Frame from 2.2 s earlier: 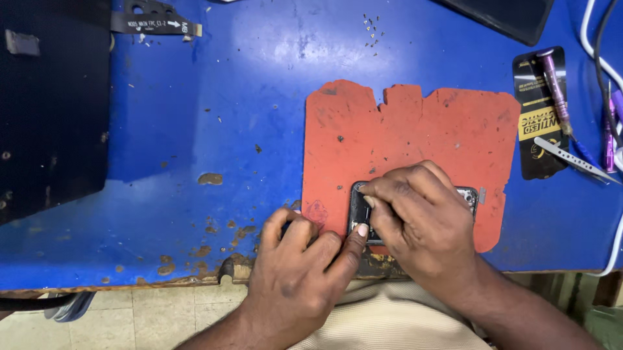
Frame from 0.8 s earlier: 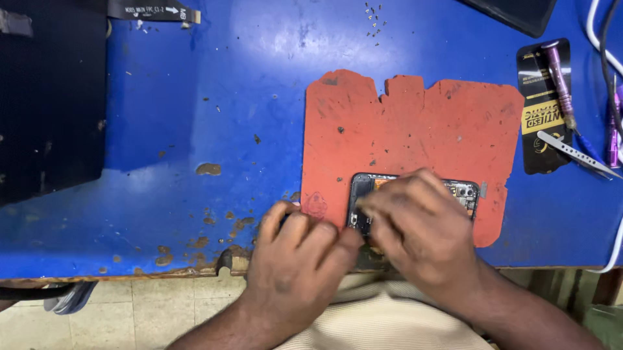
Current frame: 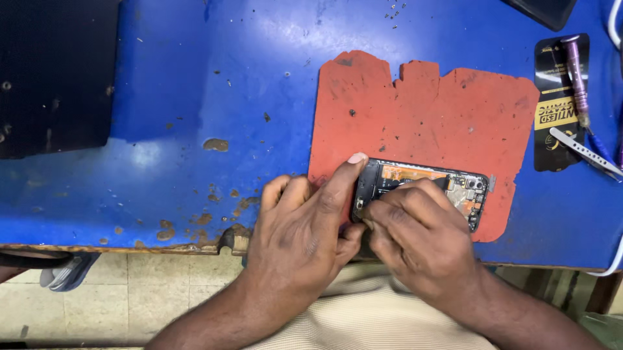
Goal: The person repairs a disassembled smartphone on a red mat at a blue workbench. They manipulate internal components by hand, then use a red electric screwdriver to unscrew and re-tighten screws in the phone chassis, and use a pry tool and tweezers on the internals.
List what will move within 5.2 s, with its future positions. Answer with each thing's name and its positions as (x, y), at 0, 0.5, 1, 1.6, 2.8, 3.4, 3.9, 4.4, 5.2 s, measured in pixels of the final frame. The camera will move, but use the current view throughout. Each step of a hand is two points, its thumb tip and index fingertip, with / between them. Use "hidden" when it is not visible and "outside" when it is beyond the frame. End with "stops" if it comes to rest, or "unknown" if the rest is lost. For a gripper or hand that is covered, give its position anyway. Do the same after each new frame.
thin metal pry blade: (363, 221) (361, 221) hidden hidden hidden (392, 165) hidden hidden hidden
left hand: (358, 231)/(356, 155) (356, 224)/(352, 150) (357, 226)/(350, 149) (347, 237)/(363, 210) (351, 240)/(364, 221) (351, 242)/(362, 228) (352, 244)/(365, 225) (353, 241)/(362, 226) (326, 210)/(345, 209)
right hand: (374, 219)/(371, 204) (374, 224)/(371, 208) (385, 220)/(381, 205) (397, 188)/(388, 173) (387, 189)/(382, 173) (392, 170)/(392, 152) (388, 175)/(388, 160) (390, 176)/(389, 162) (446, 208)/(431, 191)

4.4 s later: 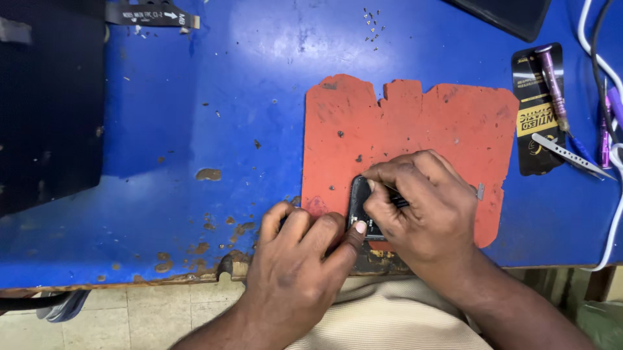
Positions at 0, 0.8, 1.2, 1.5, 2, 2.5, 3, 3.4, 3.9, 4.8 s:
open smartphone chassis: (411, 210) (399, 194) (405, 188) (417, 165) (436, 160) (430, 160) (424, 156) (434, 160) (396, 165) (398, 189)
thin metal pry blade: hidden hidden hidden (475, 167) (473, 181) (462, 185) (477, 159) (456, 168) (422, 208) (405, 140)
left hand: (345, 253)/(353, 237) (316, 224)/(334, 223) (356, 220)/(371, 170) (327, 162)/(343, 113) (372, 192)/(400, 153) (396, 199)/(405, 158) (390, 195)/(398, 152) (389, 209)/(402, 153) (358, 210)/(365, 167) (389, 268)/(390, 196)
right hand: (377, 186)/(374, 173) (434, 213)/(417, 199) (485, 168)/(497, 161) (490, 159)/(493, 158) (488, 174)/(489, 174) (483, 181)/(481, 180) (495, 157)/(497, 152) (470, 165)/(474, 163) (432, 201)/(436, 197) (420, 146)/(416, 125)

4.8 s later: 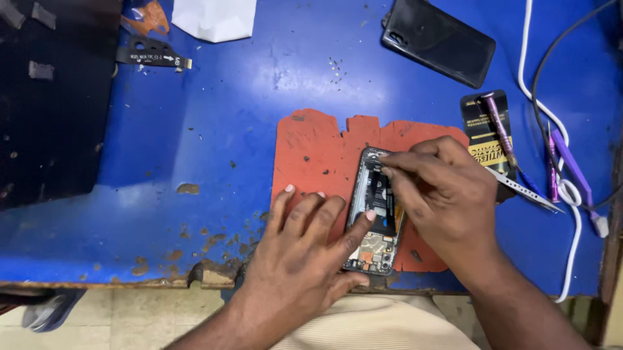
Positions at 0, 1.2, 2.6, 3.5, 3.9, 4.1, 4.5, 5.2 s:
open smartphone chassis: (377, 211) (394, 221) stops
left hand: (366, 285)/(367, 216) (374, 293)/(376, 230) (373, 290)/(375, 226) stops
right hand: (395, 172)/(391, 154) (390, 183)/(390, 171) (390, 182)/(388, 174) (383, 199)/(383, 185) (384, 200)/(382, 189) (385, 190)/(385, 180) (387, 192)/(386, 184) (387, 204)/(384, 195)

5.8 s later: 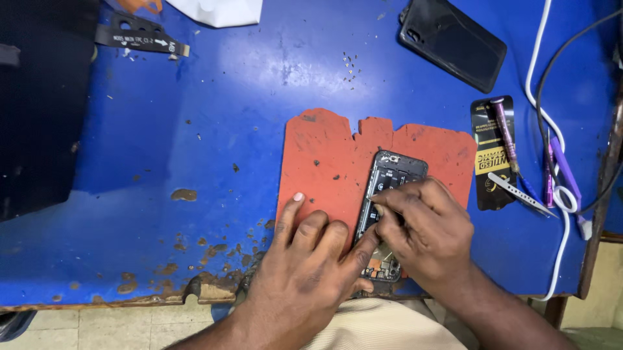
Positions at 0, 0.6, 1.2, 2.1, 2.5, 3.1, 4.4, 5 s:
thin metal pry blade: hidden hidden hidden (379, 187) (378, 189) (372, 205) (367, 216) (370, 210)
left hand: (369, 287)/(373, 227) (368, 289)/(372, 229) (363, 275)/(371, 230) (347, 274)/(371, 233) (346, 275)/(371, 234) (351, 274)/(373, 233) (342, 272)/(367, 243) (349, 278)/(370, 242)
right hand: (383, 203)/(382, 192) (381, 200)/(383, 189) (400, 189)/(401, 169) (387, 191)/(386, 181) (388, 194)/(387, 186) (384, 209)/(381, 197) (378, 220)/(376, 208) (381, 213)/(379, 207)

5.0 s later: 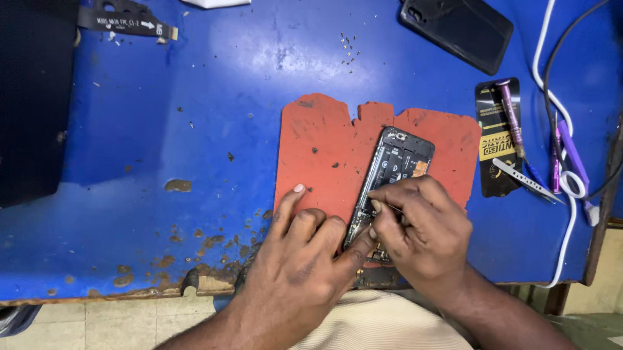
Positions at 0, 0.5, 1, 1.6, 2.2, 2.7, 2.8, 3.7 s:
open smartphone chassis: (389, 194) (390, 194) (390, 194) (389, 192) (390, 192) (390, 188) (385, 182) (368, 177)
thin metal pry blade: (371, 199) (366, 208) (357, 216) (361, 213) (364, 214) hidden hidden hidden
left hand: (349, 268)/(370, 232) (346, 265)/(365, 237) (344, 267)/(363, 244) (339, 270)/(348, 257) (341, 265)/(351, 251) (339, 260)/(347, 248) (351, 254)/(346, 238) (343, 201)/(346, 168)
right hand: (382, 202)/(380, 196) (377, 213)/(376, 202) (371, 223)/(370, 207) (373, 218)/(373, 206) (376, 218)/(376, 208) (369, 230)/(368, 216) (375, 221)/(374, 211) (399, 149)/(400, 140)

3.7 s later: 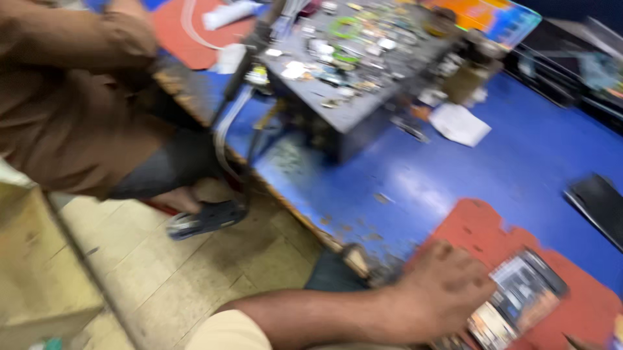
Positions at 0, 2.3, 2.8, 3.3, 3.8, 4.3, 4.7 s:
open smartphone chassis: (511, 301) (519, 300) (514, 308) (473, 307) (480, 320) (481, 328) (480, 328)
red electric screwdriver: hidden (299, 226) outside outside outside outside outside
left hand: (470, 318)/(489, 290) (267, 222)/(292, 214) outside/(504, 292) (441, 342)/(480, 293) outside/(516, 314) outside/(529, 319) outside/(530, 322)
right hand: (534, 327)/(538, 320) outside outside outside outside outside outside

